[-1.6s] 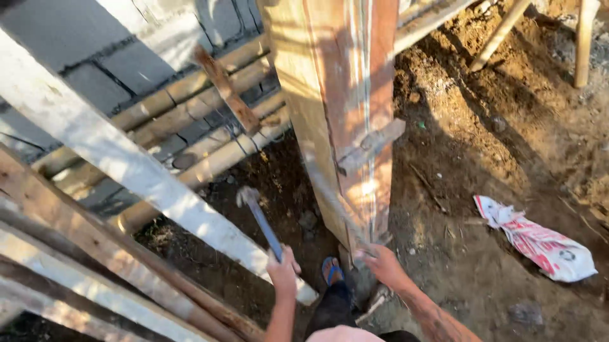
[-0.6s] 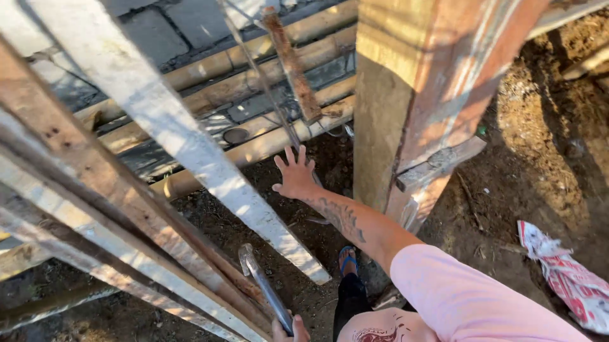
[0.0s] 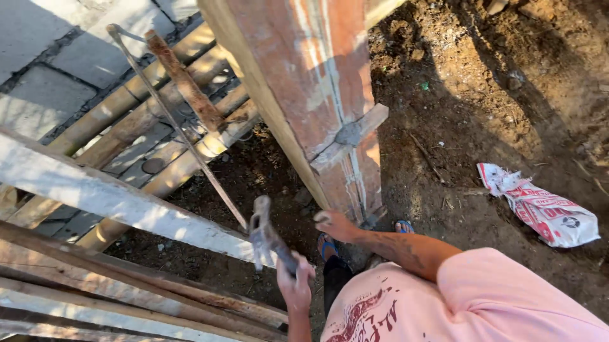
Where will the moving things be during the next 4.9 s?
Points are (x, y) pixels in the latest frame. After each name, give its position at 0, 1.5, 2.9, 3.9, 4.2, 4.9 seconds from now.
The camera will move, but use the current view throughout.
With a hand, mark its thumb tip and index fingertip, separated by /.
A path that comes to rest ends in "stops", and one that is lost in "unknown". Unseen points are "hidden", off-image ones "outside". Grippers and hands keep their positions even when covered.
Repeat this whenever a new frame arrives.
claw hammer: (276, 244) (388, 177) (364, 183) outside outside outside
three-sided wooden column formwork: (314, 85) (314, 85) (290, 41) (297, 60) (294, 52) (309, 36)
left hand: (304, 260)/(300, 258) (387, 182)/(376, 180) (369, 184)/(360, 189) outside outside outside
right hand: (317, 224)/(317, 218) (477, 193)/(473, 194) outside outside outside unknown

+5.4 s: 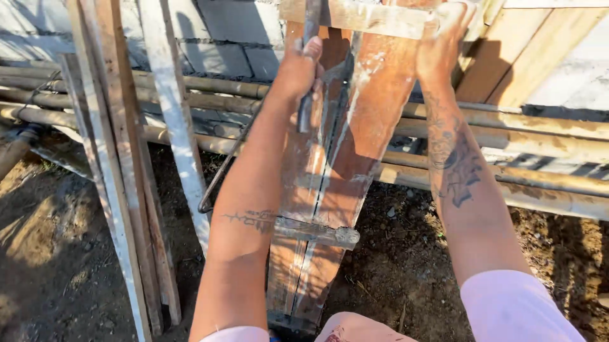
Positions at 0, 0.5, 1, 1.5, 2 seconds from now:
claw hammer: (310, 40) (343, 28) outside (433, 22) (349, 27)
three-sided wooden column formwork: (338, 143) (338, 138) (333, 138) (335, 150) (328, 150)
left hand: (310, 30)/(310, 45) (361, 27)/(363, 44) outside/(411, 11) (446, 25)/(435, 41) (372, 18)/(370, 33)
right hand: (436, 21)/(468, 4) (417, 50)/(433, 38) (405, 59)/(422, 49) (402, 61)/(425, 48) (402, 64)/(421, 51)

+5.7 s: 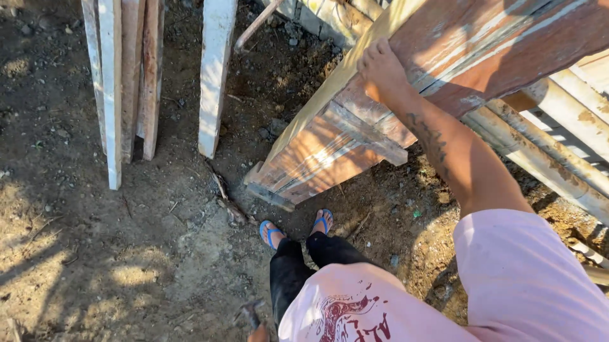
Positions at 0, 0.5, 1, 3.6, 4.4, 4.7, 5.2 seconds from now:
claw hammer: (253, 321) (261, 270) (269, 221) (360, 267) (337, 243) (341, 191) (437, 35)
three-sided wooden column formwork: (419, 81) (447, 84) (471, 88) (476, 167) (599, 171) (569, 166) (527, 171)
right hand: (366, 83)/(363, 60) (389, 122)/(389, 104) (413, 141)/(412, 132) (558, 190)/(569, 185) (573, 201)/(591, 208) (579, 177)/(587, 186) (572, 175)/(579, 189)

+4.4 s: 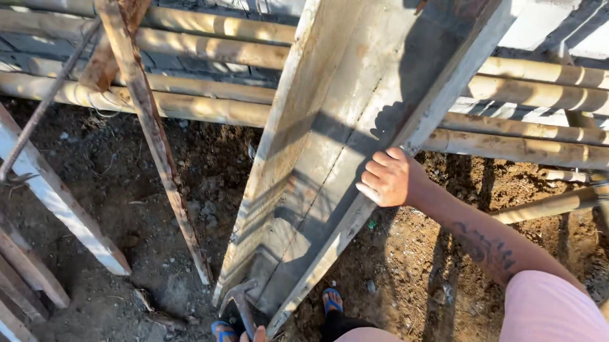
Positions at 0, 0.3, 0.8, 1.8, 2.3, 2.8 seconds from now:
claw hammer: (246, 315) (194, 267) (179, 88) (196, 57) stops
long hooked steel crowbar: (52, 95) (52, 95) (52, 95) (52, 95) (56, 78) (28, 110)
three-sided wooden column formwork: (357, 143) (336, 150) (331, 167) (337, 162) (340, 160) (342, 159)
left hand: (258, 314)/(255, 320) (208, 283)/(199, 280) (182, 123)/(171, 98) (93, 106)/(89, 98) (58, 145)/(53, 150) (89, 235)/(93, 236)
right hand: (357, 183)/(375, 182) (350, 156)/(362, 161) (362, 152)/(373, 163) (377, 154)/(385, 163) unknown

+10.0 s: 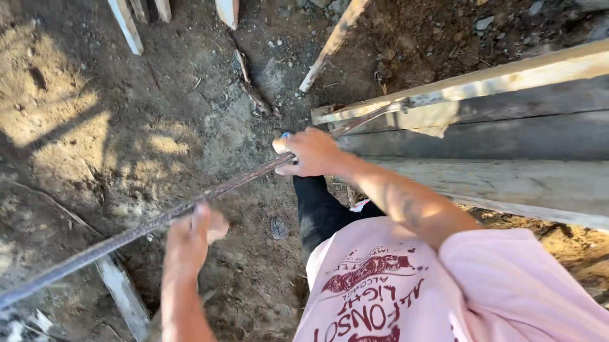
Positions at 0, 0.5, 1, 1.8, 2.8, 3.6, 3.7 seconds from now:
long hooked steel crowbar: (195, 202) (219, 179) (243, 168) (276, 160) (275, 151) (256, 140) (266, 142)
left hand: (197, 212)/(198, 223) (100, 236)/(87, 221) (138, 227)/(132, 215) (178, 209)/(172, 203) (175, 195)/(167, 196) (53, 233)/(76, 165) (50, 249)/(79, 170)
right hand: (284, 171)/(281, 145) (266, 145)/(280, 148) (264, 151)/(276, 149) (397, 115)/(396, 121) (388, 104)/(385, 107) (348, 122)/(335, 114) (352, 119)/(342, 112)

